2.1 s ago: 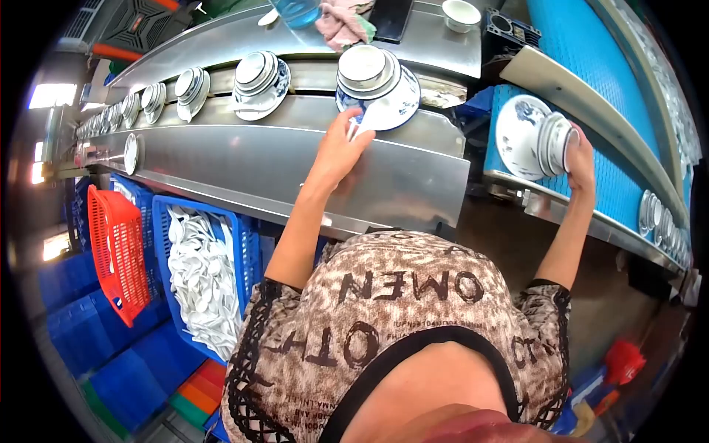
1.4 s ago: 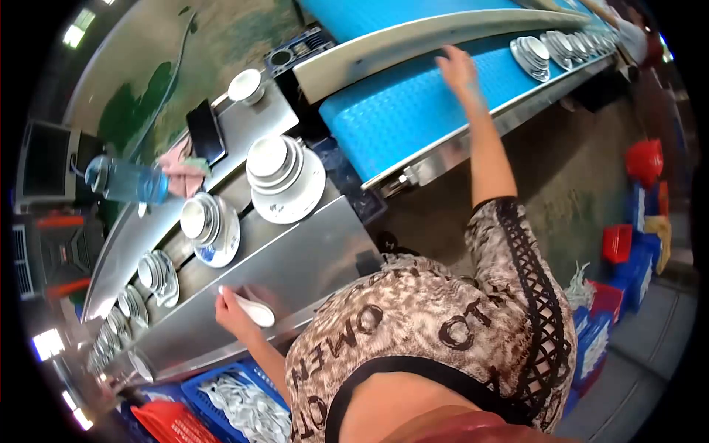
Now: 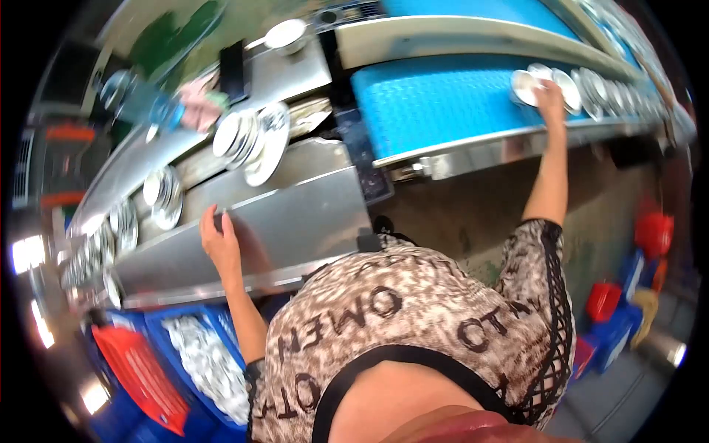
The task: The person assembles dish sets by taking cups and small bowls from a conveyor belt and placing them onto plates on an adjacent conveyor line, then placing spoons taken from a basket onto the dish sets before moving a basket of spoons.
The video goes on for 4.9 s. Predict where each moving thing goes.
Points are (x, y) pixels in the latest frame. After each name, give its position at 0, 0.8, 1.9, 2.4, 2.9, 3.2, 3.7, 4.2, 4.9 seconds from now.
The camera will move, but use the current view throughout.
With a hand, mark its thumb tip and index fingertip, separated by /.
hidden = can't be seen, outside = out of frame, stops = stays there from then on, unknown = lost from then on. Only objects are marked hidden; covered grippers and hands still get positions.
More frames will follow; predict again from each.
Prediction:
stacked plate, bowls and cup: (253, 142) (202, 157) (109, 256) stops
stacked plate, bowls and cup: (545, 89) (497, 99) (109, 175) stops
stacked plate, bowls and cup: hidden (578, 113) (578, 113) (578, 113) (547, 96) (456, 108) (214, 168) (164, 150) (164, 150)
stacked plate, bowls and cup: hidden hidden hidden hidden hidden (546, 119) (546, 119) (567, 115) (530, 109)
white ceramic spoon: hidden hidden hidden hidden (166, 343) (158, 296) (161, 221) hidden hidden
left hand: (222, 217)/(212, 206) (211, 177)/(209, 171) (196, 349)/(192, 358) (204, 335)/(187, 340) (175, 344)/(173, 350) (160, 306)/(156, 298) (161, 229)/(158, 225) (164, 259)/(159, 254) (204, 345)/(180, 342)
right hand: (542, 88)/(550, 80) (537, 86)/(532, 85) (273, 98)/(273, 85) (538, 79)/(544, 69) (563, 95)/(563, 96) (501, 93)/(498, 78) (236, 135)/(232, 119) (515, 50)/(518, 42) (527, 100)/(528, 94)

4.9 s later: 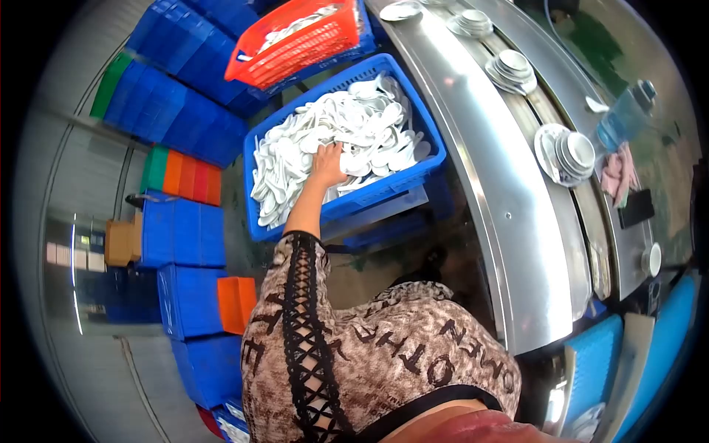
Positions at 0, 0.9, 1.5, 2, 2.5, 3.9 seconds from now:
stacked plate, bowls and cup: (585, 424) (559, 148) stops
stacked plate, bowls and cup: hidden outside outside (610, 291) (600, 256) hidden
handful of white spoons: hidden (337, 138) (517, 144) (563, 165) (532, 260) (537, 275)
left hand: (343, 177)/(337, 146) (343, 153)/(335, 142) (512, 153)/(504, 142) (565, 178)/(557, 165) (576, 244)/(574, 225) (559, 256)/(560, 244)
right hand: (593, 420)/(596, 419) (643, 287)/(646, 283) outside (619, 305)/(628, 291) (600, 442)/outside (631, 355)/(637, 351)

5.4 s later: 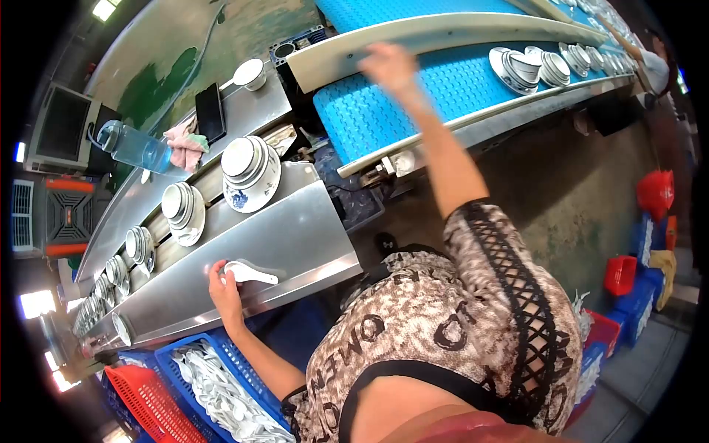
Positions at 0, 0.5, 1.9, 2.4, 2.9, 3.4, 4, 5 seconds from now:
stacked plate, bowls and cup: (516, 69) (504, 68) (250, 170) (234, 159) stops
stacked plate, bowls and cup: (551, 66) (551, 66) (551, 66) (497, 74) (340, 174) (216, 216) (97, 283) (97, 283)
stacked plate, bowls and cup: hidden hidden hidden hidden hidden hidden (525, 42) (384, 120)
handful of white spoons: (249, 272) (236, 231) (221, 258) (236, 226) hidden hidden hidden hidden
left hand: (230, 270)/(228, 263) (219, 234)/(220, 225) (226, 260)/(220, 259) (214, 209)/(220, 211) (203, 348)/(195, 348) (202, 337)/(190, 351) (240, 370)/(220, 364) (149, 332)/(148, 332)
right hand: (368, 64)/(369, 55) (516, 61)/(512, 53) (256, 151)/(255, 138) (522, 67)/(527, 62) (427, 85)/(418, 73) (273, 135)/(269, 126) (470, 39)/(468, 32) (433, 92)/(424, 75)

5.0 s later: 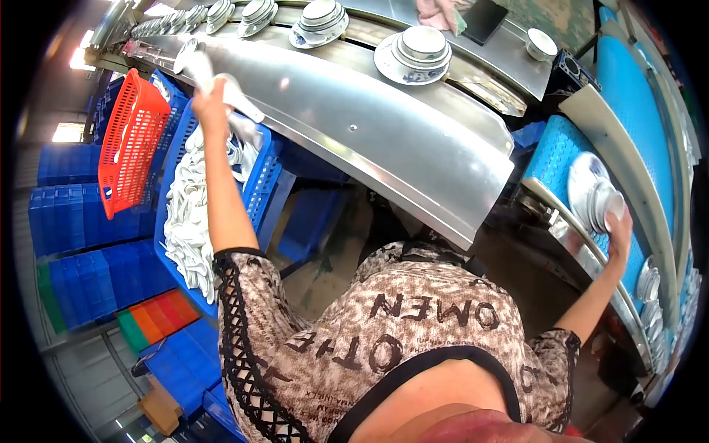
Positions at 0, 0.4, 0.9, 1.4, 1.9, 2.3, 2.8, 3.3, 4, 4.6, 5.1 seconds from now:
stacked plate, bowls and cup: (595, 194) (475, 93) (446, 8) stops
stacked plate, bowls and cup: (648, 280) (648, 280) (639, 269) (633, 249) (620, 236) (575, 164) (463, 84) outside stops
stacked plate, bowls and cup: hidden hidden hidden hidden (650, 281) (650, 281) (650, 281) (650, 268) (549, 137) outside outside
stacked plate and bowls: hidden hidden hidden hidden hidden hidden hidden (664, 299) (664, 299) (664, 299) (641, 259)
handful of white spoons: (225, 89) (335, 46) (315, 67) (366, 57) (345, 46) (377, 48) (383, 45) (314, 29) (363, 83) (373, 87) hidden
left hand: (225, 79)/(222, 79) (337, 31)/(333, 39) (297, 29)/(310, 34) (319, 21)/(339, 25) (347, 39)/(350, 43) (354, 46)/(357, 41) (394, 48)/(371, 43) (331, 31)/(318, 23) (357, 71)/(356, 63) (373, 75)/(372, 70) (407, 64)/(379, 48)
right hand: (610, 212)/(614, 196) (510, 95)/(509, 83) (624, 249)/(629, 250) (621, 228)/(626, 226) (629, 238)/(630, 237) (597, 178)/(599, 162) (520, 75)/(517, 67) (648, 260)/(650, 261) (576, 151)/(581, 140) (619, 182)/(623, 176) (633, 250)/(636, 250)

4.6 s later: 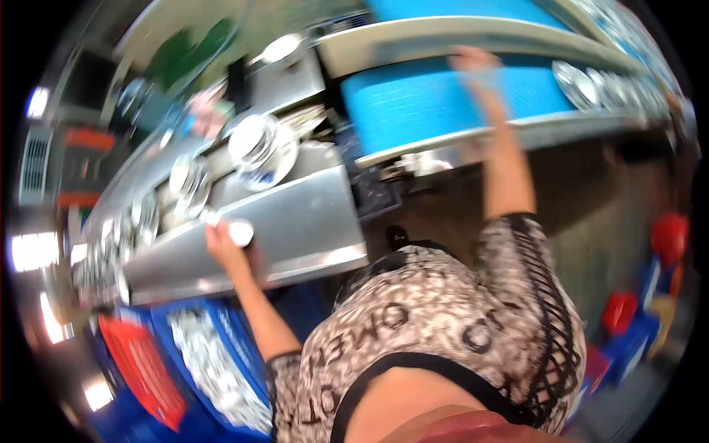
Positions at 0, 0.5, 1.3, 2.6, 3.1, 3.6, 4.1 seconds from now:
stacked plate and bowls: (576, 84) (544, 86) (343, 106) (211, 159) stops
white ceramic spoon: hidden hidden hidden (232, 176) (205, 185) hidden hidden
blue basket of spoons: (216, 365) (216, 365) (216, 365) (216, 365) (216, 365) (206, 361) (225, 323)
red basket of spoons: (142, 371) (142, 371) (142, 371) (142, 371) (142, 371) (142, 371) (94, 329)
left hand: (222, 223)/(221, 218) (227, 199)/(209, 203) (206, 322)/(191, 313) (249, 196)/(244, 185) (225, 285)/(214, 277) (221, 419)/(215, 422) (135, 400)/(133, 404)
right hand: (455, 63)/(454, 55) (538, 84)/(543, 79) (378, 76)/(364, 60) (452, 181)/(447, 184) (390, 196)/(388, 190) (340, 268)/(335, 267) (79, 199)/(76, 192)

